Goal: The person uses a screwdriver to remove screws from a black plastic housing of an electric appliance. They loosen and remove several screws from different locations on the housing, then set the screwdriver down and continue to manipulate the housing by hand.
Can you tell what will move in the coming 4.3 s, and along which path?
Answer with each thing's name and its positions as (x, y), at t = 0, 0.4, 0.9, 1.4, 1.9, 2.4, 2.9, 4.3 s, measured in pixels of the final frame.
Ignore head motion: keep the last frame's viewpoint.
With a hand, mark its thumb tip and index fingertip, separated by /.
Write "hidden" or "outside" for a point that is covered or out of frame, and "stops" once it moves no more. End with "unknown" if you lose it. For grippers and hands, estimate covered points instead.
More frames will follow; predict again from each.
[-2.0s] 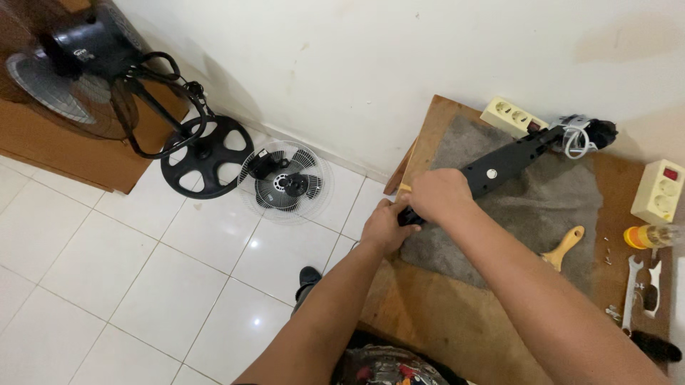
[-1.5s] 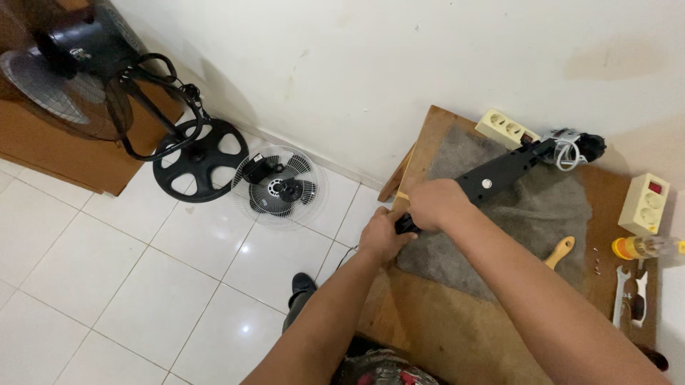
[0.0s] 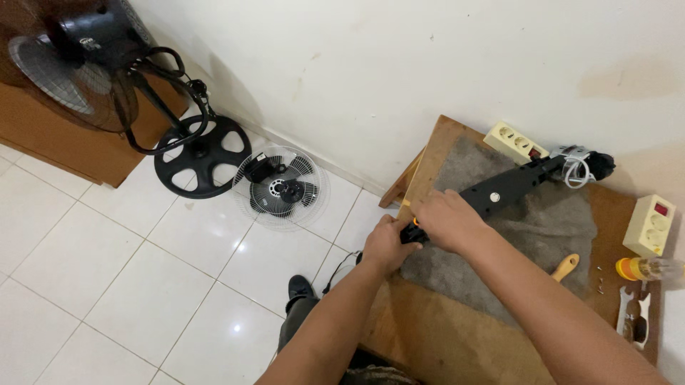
long black plastic fan housing: (495, 198) (494, 197) (493, 198) (494, 197) (492, 195) (489, 196) (486, 198) (477, 201)
right hand: (422, 224)/(424, 216) (418, 221)/(434, 218) (415, 231)/(415, 212) (415, 229)/(419, 210) (412, 220)/(421, 208) (406, 218)/(420, 209) (408, 222)/(418, 213) (435, 237)/(439, 227)

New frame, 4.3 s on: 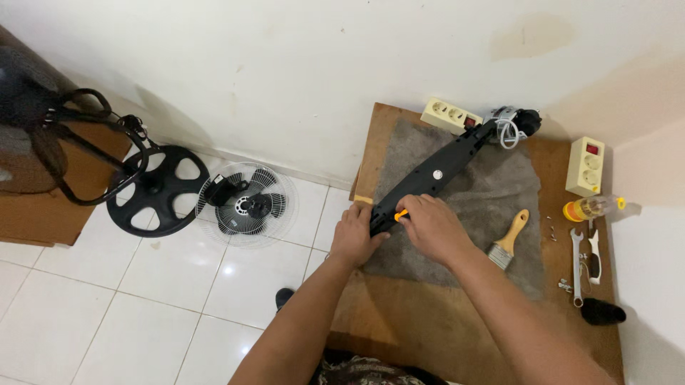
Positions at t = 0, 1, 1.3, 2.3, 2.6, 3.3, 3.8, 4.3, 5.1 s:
right hand: (402, 220)/(404, 210) (415, 216)/(408, 209) (414, 216)/(406, 209) (405, 212)/(416, 200) (405, 213)/(416, 200) (404, 213)/(405, 202) (412, 212)/(408, 207) (405, 215)/(407, 201) (417, 211)/(407, 209)

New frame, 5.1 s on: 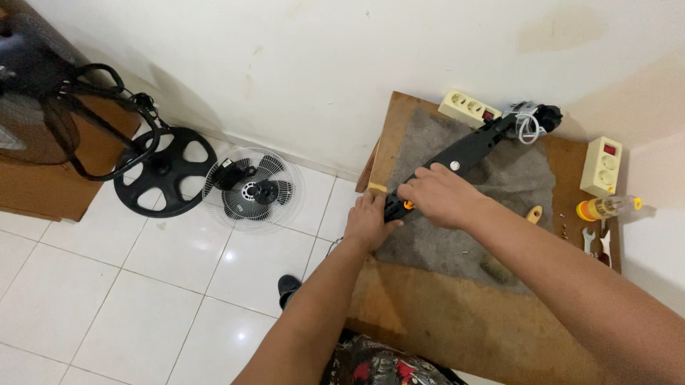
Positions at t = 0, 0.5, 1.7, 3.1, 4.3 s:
right hand: (426, 204)/(416, 202) (407, 213)/(411, 199) (413, 206)/(423, 190) stops

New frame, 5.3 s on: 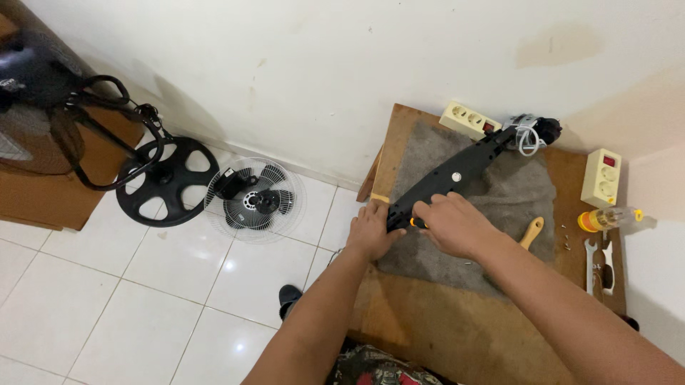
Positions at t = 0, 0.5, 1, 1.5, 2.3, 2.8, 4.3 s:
right hand: (423, 231)/(424, 218) (417, 219)/(421, 205) (412, 218)/(418, 207) (406, 225)/(412, 210) (399, 222)/(414, 213) (412, 217)/(425, 210) (404, 222)/(420, 212)

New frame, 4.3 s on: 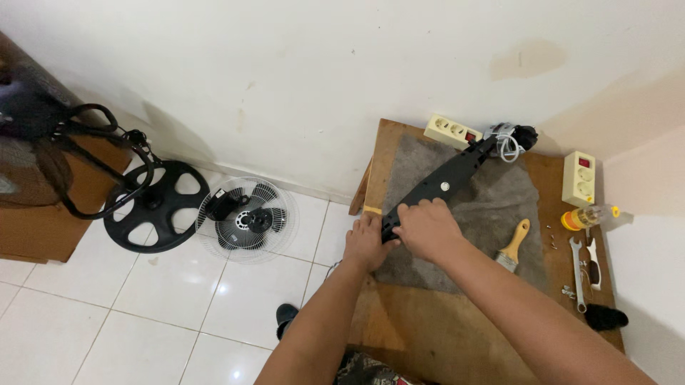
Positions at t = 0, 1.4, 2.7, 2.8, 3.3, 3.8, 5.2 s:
orange and black screwdriver: hidden hidden hidden hidden (462, 250) (450, 278) (442, 274)
long black plastic fan housing: (444, 186) (442, 186) (441, 187) (441, 187) (431, 190) (420, 191) (429, 188)
left hand: (397, 244)/(377, 221) (396, 245)/(377, 220) (394, 245)/(376, 219) (393, 244)/(376, 219) (378, 251)/(367, 218) (358, 256)/(351, 226) (361, 249)/(357, 230)
right hand: (397, 233)/(412, 221) (394, 231)/(413, 219) (390, 231)/(407, 222) (387, 228)/(408, 221) (473, 250)/(465, 257) (439, 275)/(447, 271) (439, 277)/(446, 277)

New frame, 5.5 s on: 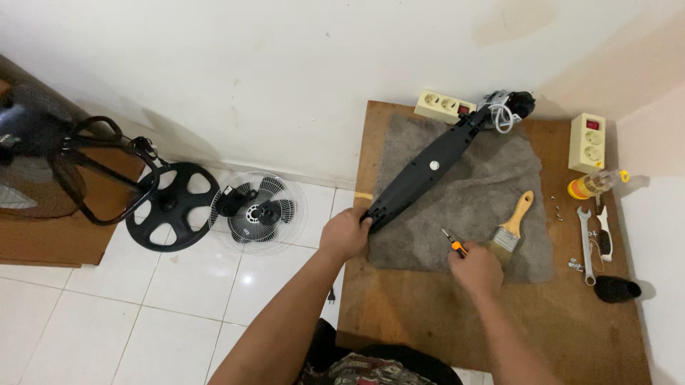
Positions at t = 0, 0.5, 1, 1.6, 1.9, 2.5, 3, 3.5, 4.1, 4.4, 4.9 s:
orange and black screwdriver: (457, 247) (455, 257) (462, 243) (426, 226) (395, 223) (395, 221) (404, 219) (411, 235) stops
right hand: (454, 251)/(462, 249) (453, 260)/(463, 254) (455, 245)/(463, 249) (413, 236)/(414, 231) (382, 229)/(383, 228) (379, 224)/(380, 223) (389, 219)/(392, 225) (415, 244)/(414, 228) (410, 244)/(407, 229) (410, 244)/(407, 229) (414, 243)/(414, 232)

